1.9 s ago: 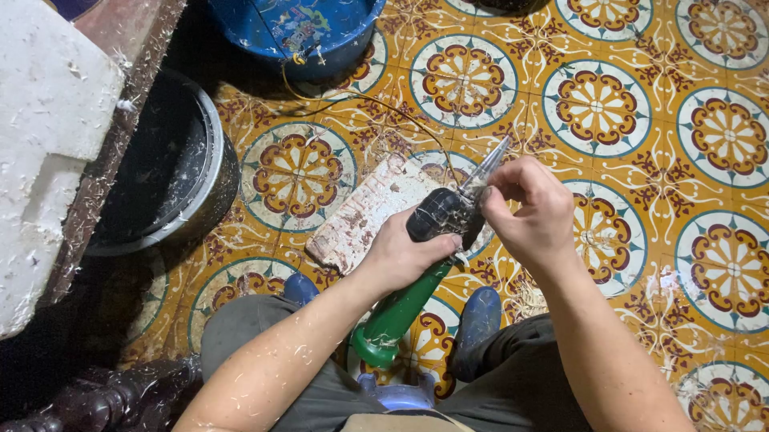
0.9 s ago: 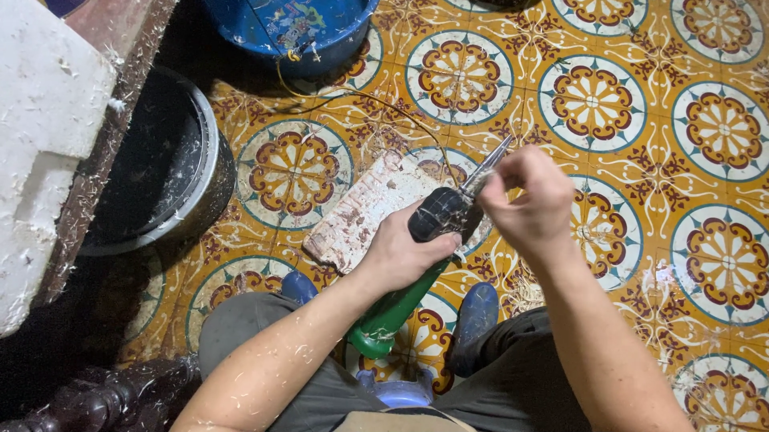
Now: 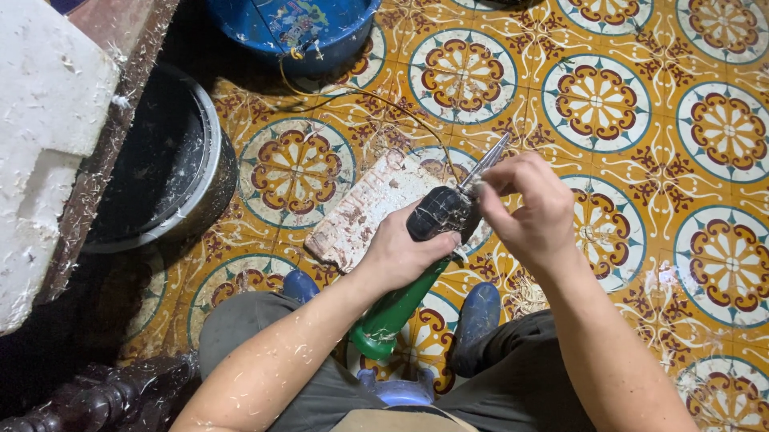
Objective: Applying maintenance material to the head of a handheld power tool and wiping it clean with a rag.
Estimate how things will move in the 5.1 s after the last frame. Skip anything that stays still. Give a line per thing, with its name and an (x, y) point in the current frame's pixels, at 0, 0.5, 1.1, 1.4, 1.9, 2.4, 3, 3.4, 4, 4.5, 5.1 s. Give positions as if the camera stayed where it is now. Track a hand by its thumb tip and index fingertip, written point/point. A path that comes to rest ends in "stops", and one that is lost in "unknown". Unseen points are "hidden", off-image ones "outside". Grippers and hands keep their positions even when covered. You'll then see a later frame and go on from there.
right hand: (483, 183)/(489, 183) (489, 188)/(492, 188) (487, 178)/(494, 182) (499, 184)/(498, 181) (493, 185)/(500, 186) (484, 181)/(492, 180) (498, 183)/(507, 186) (485, 186)/(492, 187) (479, 183)/(488, 183) (485, 187)/(487, 183) (496, 184)/(499, 180)

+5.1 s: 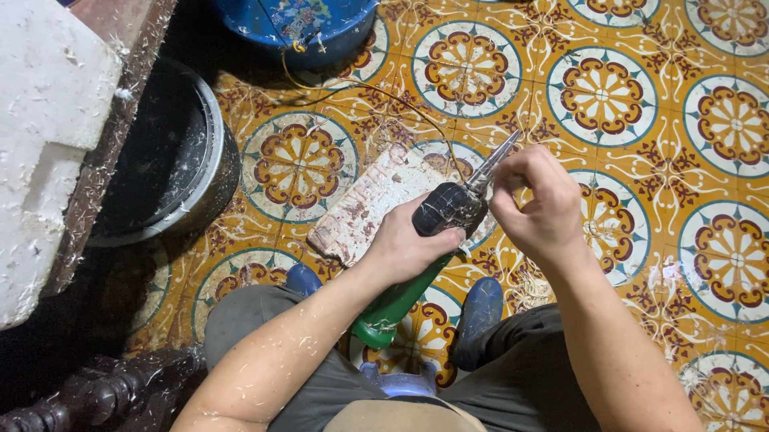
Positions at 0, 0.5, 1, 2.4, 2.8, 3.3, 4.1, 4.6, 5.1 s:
right hand: (500, 180)/(503, 175) (488, 187)/(494, 189) (485, 181)/(494, 181) (488, 188)/(494, 190) (479, 185)/(490, 181) (482, 188)/(492, 186) (483, 188)/(488, 187) (492, 182)/(496, 184) (479, 195)/(486, 195)

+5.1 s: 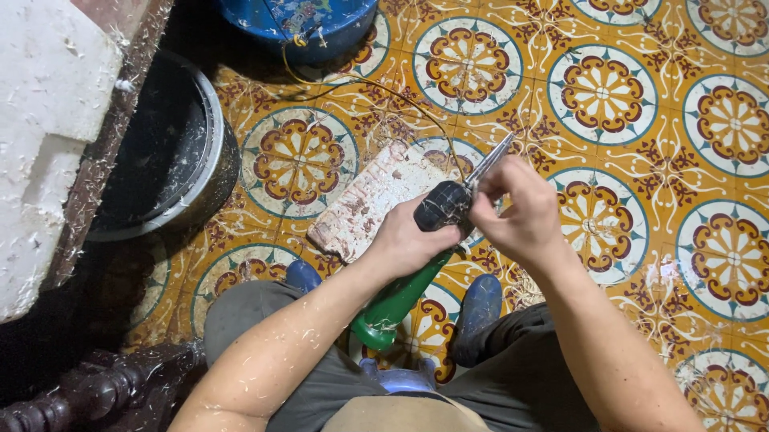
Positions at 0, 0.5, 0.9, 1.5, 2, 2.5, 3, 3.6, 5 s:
right hand: (481, 191)/(488, 191) (482, 182)/(488, 183) (488, 183)/(495, 178) (491, 183)/(500, 180) (480, 185)/(489, 187) (479, 185)/(483, 178) (483, 184)/(491, 186) (482, 184)/(491, 185) (478, 181)/(486, 180)

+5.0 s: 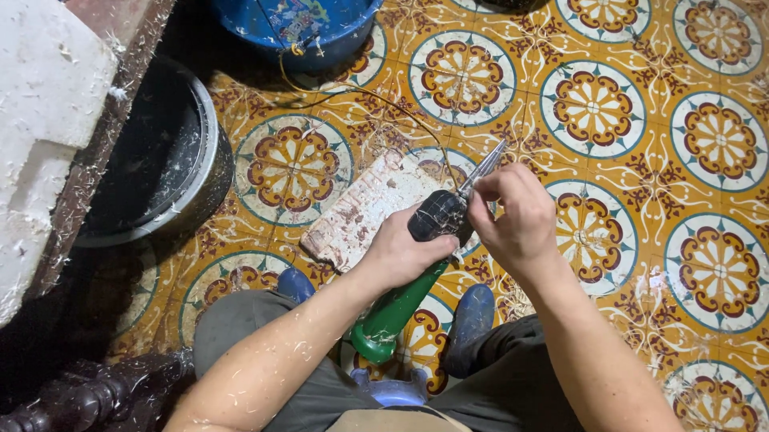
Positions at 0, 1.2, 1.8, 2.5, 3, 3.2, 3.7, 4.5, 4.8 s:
left hand: (455, 244)/(455, 224) (456, 243)/(455, 222) (444, 233)/(454, 218) (442, 236)/(448, 221) (441, 232)/(446, 218) (444, 236)/(448, 217) stops
right hand: (474, 190)/(482, 190) (477, 193)/(484, 190) (477, 195)/(484, 191) (478, 201)/(488, 202) (471, 205)/(473, 198) stops

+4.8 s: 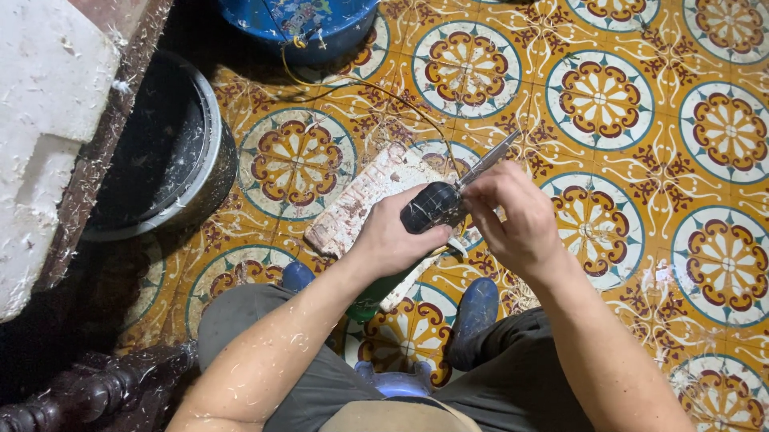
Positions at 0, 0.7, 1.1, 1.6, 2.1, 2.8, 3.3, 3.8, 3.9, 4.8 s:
green and black power tool with metal prongs: (429, 215) (429, 215) (431, 211) (430, 210) (420, 198) (425, 204) (427, 207) stops
left hand: (448, 232)/(451, 205) (448, 231)/(450, 199) (447, 230)/(451, 212) (446, 230)/(450, 208) (429, 210)/(438, 200) (437, 218)/(447, 204) (439, 223)/(448, 205) (444, 231)/(445, 209) stops
right hand: (468, 196)/(474, 194) (467, 193)/(480, 192) (483, 194)/(487, 193) (480, 192)/(486, 195) (484, 194)/(484, 186) (492, 194)/(487, 186) (487, 184)/(486, 173) (468, 194)/(475, 194) stops

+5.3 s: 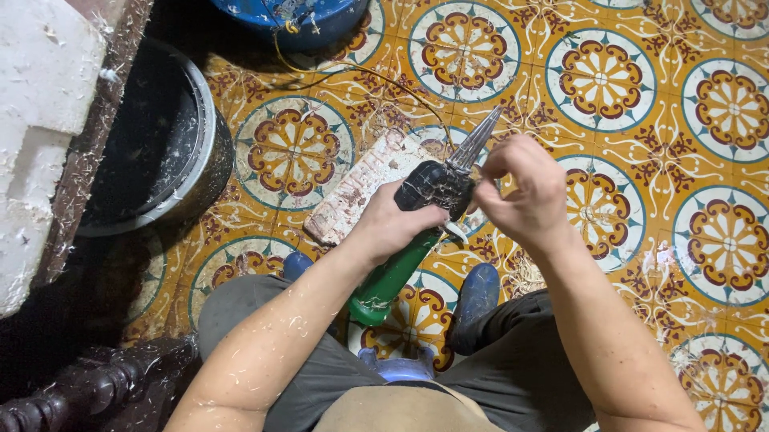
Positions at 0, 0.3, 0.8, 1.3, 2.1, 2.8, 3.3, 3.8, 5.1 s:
green and black power tool with metal prongs: (429, 198) (428, 199) (431, 202) (434, 204) (434, 194) (437, 207) (440, 211) stops
left hand: (445, 214)/(451, 199) (442, 216)/(449, 202) (444, 220)/(451, 206) (451, 225)/(452, 219) (446, 213)/(457, 199) (453, 225)/(462, 200) (451, 230)/(461, 201) stops
right hand: (487, 173)/(490, 175) (468, 183)/(471, 173) (494, 169)/(502, 168) (479, 183)/(484, 181) (509, 173)/(514, 169) (484, 181)/(489, 178) (480, 180)/(494, 179) (489, 176)/(497, 182) (532, 143)/(526, 158)

